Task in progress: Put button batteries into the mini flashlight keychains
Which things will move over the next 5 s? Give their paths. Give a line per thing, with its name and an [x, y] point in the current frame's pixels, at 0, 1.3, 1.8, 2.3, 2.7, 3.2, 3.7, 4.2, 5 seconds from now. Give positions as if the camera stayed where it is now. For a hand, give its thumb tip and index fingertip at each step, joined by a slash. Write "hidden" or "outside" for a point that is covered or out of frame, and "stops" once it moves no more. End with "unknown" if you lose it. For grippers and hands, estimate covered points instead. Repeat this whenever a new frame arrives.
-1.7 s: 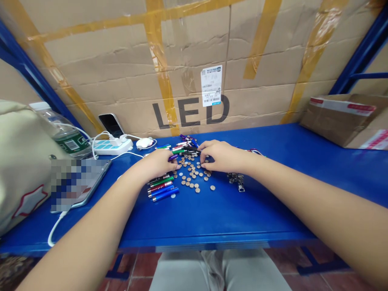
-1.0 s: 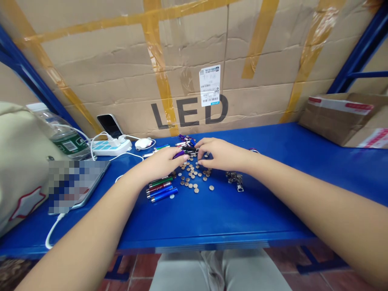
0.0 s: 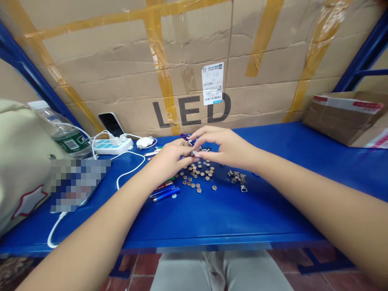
left hand: [198, 158]/[198, 159] [189, 156]/[190, 156] [189, 156]/[191, 157] [192, 160]/[194, 162] [190, 159]/[193, 160] [191, 158]/[192, 159] [188, 157]/[187, 158] [191, 161]/[191, 162] [191, 160]/[195, 161]
right hand: [197, 154]/[195, 153] [201, 166]/[197, 165] [198, 155]/[197, 156] [195, 155]/[191, 153] [197, 157]/[190, 160] [210, 163]/[209, 165] [217, 157]/[214, 159] [208, 165]/[210, 167] [193, 157]/[191, 157]

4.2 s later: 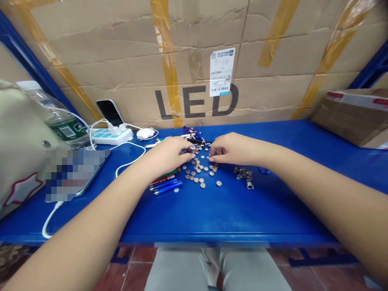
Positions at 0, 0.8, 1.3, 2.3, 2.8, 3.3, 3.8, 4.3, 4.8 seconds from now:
purple mini flashlight: [189, 150] [189, 150] [190, 149] [193, 143] [185, 133] [188, 135] [190, 137] [195, 144] [199, 144]
silver flashlight end cap: hidden hidden hidden hidden hidden hidden hidden [206, 132] [204, 140]
left hand: [194, 154]/[193, 156] [194, 153]/[198, 154] [195, 153]/[195, 155] [200, 147]/[192, 155] [192, 135]/[186, 144] [194, 138]/[186, 147] [195, 141]/[188, 149] [200, 148]/[196, 153] [203, 147]/[197, 157]
right hand: [212, 160]/[213, 162] [197, 150]/[195, 150] [212, 146]/[213, 147] [208, 156]/[205, 157] [189, 173]/[177, 180] [187, 176]/[181, 183] [195, 169]/[190, 175] [202, 132]/[202, 134] [203, 137]/[207, 142]

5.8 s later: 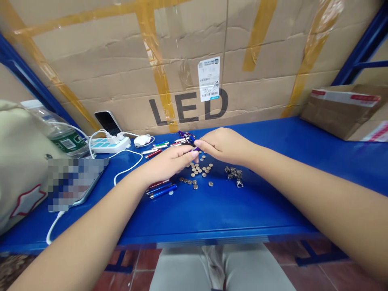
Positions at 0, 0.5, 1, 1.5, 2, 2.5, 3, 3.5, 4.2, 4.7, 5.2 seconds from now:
left hand: [199, 150]/[196, 162] [197, 152]/[194, 156] [198, 151]/[194, 163] [194, 152]/[197, 151] [198, 150]/[196, 158] [196, 156]/[197, 157] [200, 151]/[197, 161] [200, 150]/[199, 154] [198, 148]/[196, 151] [200, 151]/[199, 160] [203, 156]/[202, 162]
right hand: [195, 142]/[207, 155] [194, 136]/[210, 155] [196, 146]/[203, 151] [193, 140]/[202, 153] [194, 141]/[203, 151] [194, 144]/[205, 158] [196, 143]/[205, 150] [194, 138]/[206, 148] [195, 136]/[209, 151] [234, 147]/[246, 146] [235, 145]/[239, 144]

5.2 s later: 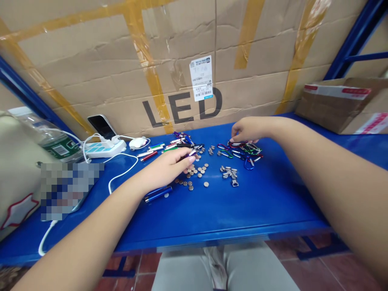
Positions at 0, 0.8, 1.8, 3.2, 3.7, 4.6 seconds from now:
purple mini flashlight: [190, 154] [180, 146] [179, 146] [204, 126] [206, 136] [206, 136]
purple carabiner clip: [233, 141] [210, 139] [190, 143] [209, 120] [199, 138] [199, 138]
silver flashlight end cap: [194, 151] [184, 141] [186, 142] hidden hidden hidden
left hand: [197, 157]/[197, 162] [191, 148]/[187, 154] [188, 147]/[188, 153] [174, 142]/[175, 145] [167, 149]/[166, 154] [171, 150]/[170, 156]
right hand: [231, 144]/[235, 142] [205, 138]/[211, 142] [192, 147]/[198, 152] [206, 119]/[203, 129] [220, 122]/[219, 127] [255, 121]/[256, 124]

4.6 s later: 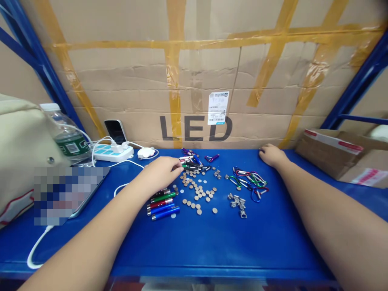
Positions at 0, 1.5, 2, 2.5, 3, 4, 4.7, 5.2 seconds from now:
green mini flashlight: [164, 197] [164, 197] [164, 197] [161, 197] [172, 186] [186, 163] stops
button battery: hidden hidden hidden hidden hidden [210, 184] [191, 162] [193, 163]
left hand: [182, 168]/[179, 173] [187, 174]/[184, 176] [173, 187]/[169, 185] [174, 196]/[171, 195] [179, 177]/[177, 178] [188, 167]/[192, 159] [189, 170]/[190, 166] [188, 169]/[190, 165]
right hand: [260, 151]/[259, 154] [239, 160]/[241, 162] [224, 166]/[222, 166] [221, 167]/[219, 164] [219, 192]/[212, 187] [215, 186]/[211, 185] [196, 165]/[193, 161] [197, 168]/[195, 160]

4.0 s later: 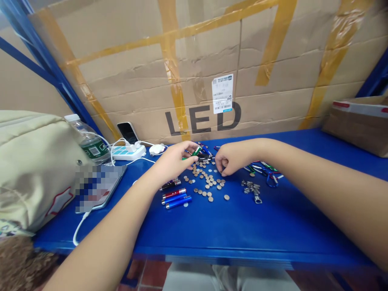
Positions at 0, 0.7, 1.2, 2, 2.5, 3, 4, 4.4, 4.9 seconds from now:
green mini flashlight: [193, 154] [192, 157] [193, 156] [192, 157] [192, 155] [191, 156] [194, 161] stops
button battery: [221, 173] [198, 153] [201, 153] hidden hidden hidden hidden hidden hidden
left hand: [196, 158]/[199, 150] [197, 160]/[198, 157] [196, 160]/[198, 156] [192, 158]/[194, 154] [195, 160]/[195, 156] [193, 160]/[193, 155] [196, 165]/[196, 162] stops
right hand: [226, 174]/[221, 174] [203, 155]/[200, 152] [205, 158]/[203, 150] [206, 174]/[202, 176] [202, 152]/[199, 150] [215, 163]/[214, 162] [210, 161]/[210, 161] [205, 159]/[204, 157] [209, 174]/[212, 175]

